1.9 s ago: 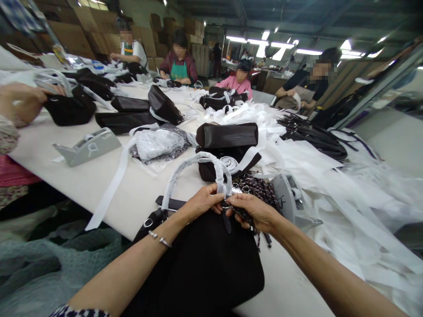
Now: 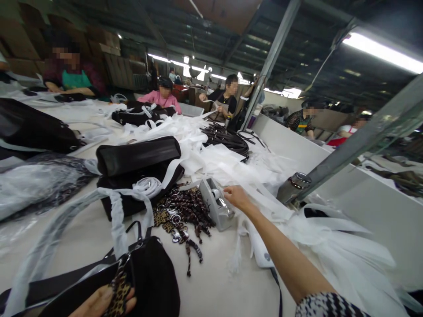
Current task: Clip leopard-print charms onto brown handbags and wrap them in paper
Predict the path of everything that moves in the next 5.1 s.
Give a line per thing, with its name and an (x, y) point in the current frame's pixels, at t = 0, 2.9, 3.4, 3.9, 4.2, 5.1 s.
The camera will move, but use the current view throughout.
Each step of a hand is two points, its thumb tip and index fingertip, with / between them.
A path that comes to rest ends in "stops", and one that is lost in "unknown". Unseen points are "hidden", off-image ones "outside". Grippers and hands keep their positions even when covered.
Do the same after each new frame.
leopard-print charm with braided cord: hidden (111, 309) (70, 293) (96, 316) (106, 312) (107, 309)
white wrapping paper sheet: hidden (227, 171) hidden outside outside outside
right hand: (226, 195)/(222, 192) (233, 151)/(234, 150) outside (97, 296)/(83, 314) (98, 302)/(105, 293) (229, 263)/(220, 258)

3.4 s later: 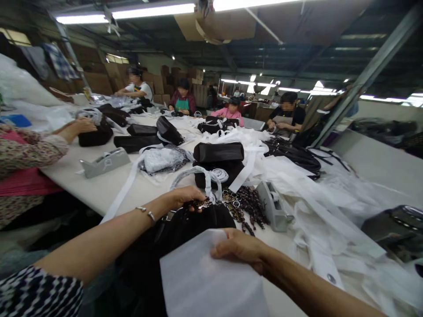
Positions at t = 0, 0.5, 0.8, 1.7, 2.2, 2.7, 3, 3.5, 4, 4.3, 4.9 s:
leopard-print charm with braided cord: (195, 206) (201, 225) (203, 228) (202, 227) (202, 227) (202, 227) (208, 225) (205, 224) (210, 228) (210, 230) (208, 234)
white wrapping paper sheet: (210, 277) (193, 242) (195, 243) (198, 232) (200, 226) (200, 226) (206, 244) (192, 237) (195, 243) stops
left hand: (209, 201)/(207, 204) (211, 211)/(204, 200) (212, 219)/(196, 202) unknown
right hand: (218, 254)/(212, 244) (212, 209)/(206, 213) (211, 211)/(209, 214) (285, 248)/(276, 242) (284, 244)/(279, 244) (286, 244)/(280, 245) (293, 252)/(281, 244) (230, 209)/(224, 209) (226, 202)/(225, 210) (222, 211)/(221, 219) (217, 212)/(217, 220)

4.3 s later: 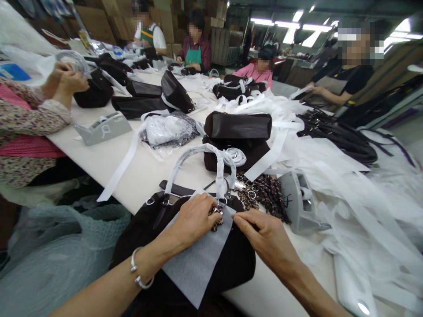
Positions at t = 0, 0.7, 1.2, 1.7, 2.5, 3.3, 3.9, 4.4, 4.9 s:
leopard-print charm with braided cord: (216, 219) (213, 223) (217, 226) (217, 229) (217, 230) (218, 231) (214, 232) (210, 228) (214, 223)
white wrapping paper sheet: (197, 254) (196, 251) (195, 246) (198, 241) stops
left hand: (218, 213)/(215, 210) (219, 217)/(218, 213) (217, 211)/(218, 210) (212, 210)/(217, 209) (210, 209)/(217, 208) (211, 209)/(219, 212) (214, 203)/(212, 214) (211, 199)/(213, 202) (214, 190)/(216, 197)
right hand: (237, 217)/(233, 225) (227, 211)/(226, 220) (226, 211)/(227, 221) (225, 206)/(227, 217) (225, 207)/(225, 217) (225, 213)/(223, 219) (222, 212)/(221, 219) (228, 209)/(226, 210) (229, 196)/(227, 204)

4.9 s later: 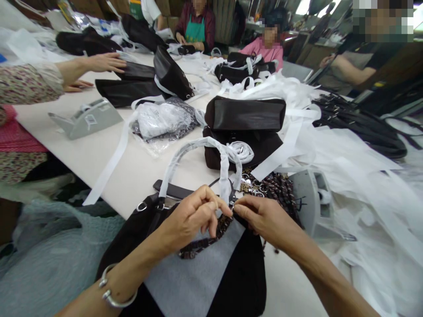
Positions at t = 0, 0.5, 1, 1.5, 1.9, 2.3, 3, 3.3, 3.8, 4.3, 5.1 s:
left hand: (217, 203)/(219, 212) (217, 194)/(214, 198) (219, 206)/(221, 206) (220, 200)/(214, 200) (218, 198)/(214, 197) (219, 205)/(221, 209) (219, 202)/(222, 205) (220, 203)/(221, 206) (224, 202)/(226, 199) (244, 212)/(242, 213) (235, 206)/(237, 216)
right hand: (235, 206)/(233, 214) (231, 209)/(228, 208) (225, 193)/(228, 203) (227, 184)/(229, 196) (226, 205)/(227, 199) (227, 201)/(227, 189) (231, 200)/(229, 193) (231, 203)/(230, 193) (237, 201)/(234, 187) (252, 203)/(248, 188) (240, 199)/(237, 201)

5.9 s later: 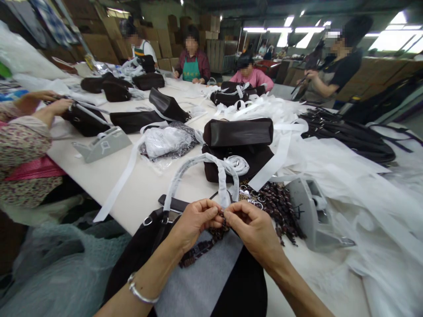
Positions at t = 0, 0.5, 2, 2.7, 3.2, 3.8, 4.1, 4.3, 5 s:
leopard-print charm with braided cord: (215, 236) (213, 237) (212, 243) (195, 267) (205, 261) (225, 251) (208, 267) (218, 260) (199, 265)
white wrapping paper sheet: (200, 272) (200, 272) (200, 272) (185, 295) (197, 295) (211, 293) (205, 292) (202, 294) (199, 294)
left hand: (221, 209)/(220, 210) (221, 209)/(220, 212) (217, 227)/(217, 221) (196, 237)/(198, 223) (199, 250)/(203, 246) (208, 238)/(208, 236) (216, 232)/(214, 235) (221, 244)/(222, 237) (221, 250)/(222, 237)
right hand: (228, 212)/(227, 217) (227, 212)/(225, 218) (241, 223)/(239, 226) (214, 252)/(207, 246) (223, 243)/(213, 240) (236, 247)/(221, 237) (225, 291)/(205, 262) outside/(193, 286) (231, 301)/(208, 284)

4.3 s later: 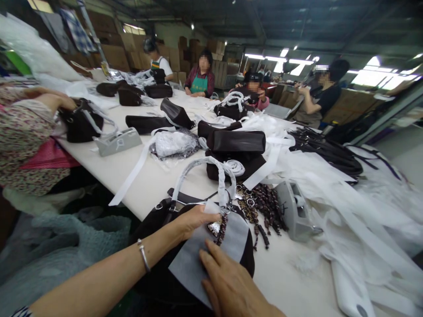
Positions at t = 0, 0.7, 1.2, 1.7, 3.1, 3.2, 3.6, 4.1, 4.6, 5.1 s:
leopard-print charm with braided cord: (219, 231) (204, 233) (197, 219) (192, 230) hidden hidden hidden hidden hidden hidden
white wrapping paper sheet: (205, 257) (202, 259) (185, 249) (180, 247) (200, 213) (201, 215) (199, 215) (196, 216) (197, 227) (192, 235)
left hand: (222, 218)/(222, 216) (222, 222)/(221, 216) (210, 218)/(213, 213) (201, 212)/(206, 209) (197, 208)/(199, 208) (196, 209)/(202, 202) (200, 207)/(201, 211) (198, 205)/(201, 209) (199, 223)/(202, 225) (206, 220)/(202, 217)
right hand: (209, 279)/(199, 249) (228, 250)/(213, 239) (222, 221)/(212, 223) (210, 210)/(208, 201) (210, 213)/(209, 205) (209, 211)/(210, 209) (207, 210)/(208, 206) (211, 204)/(208, 204) (211, 215)/(213, 219) (215, 217)/(212, 212)

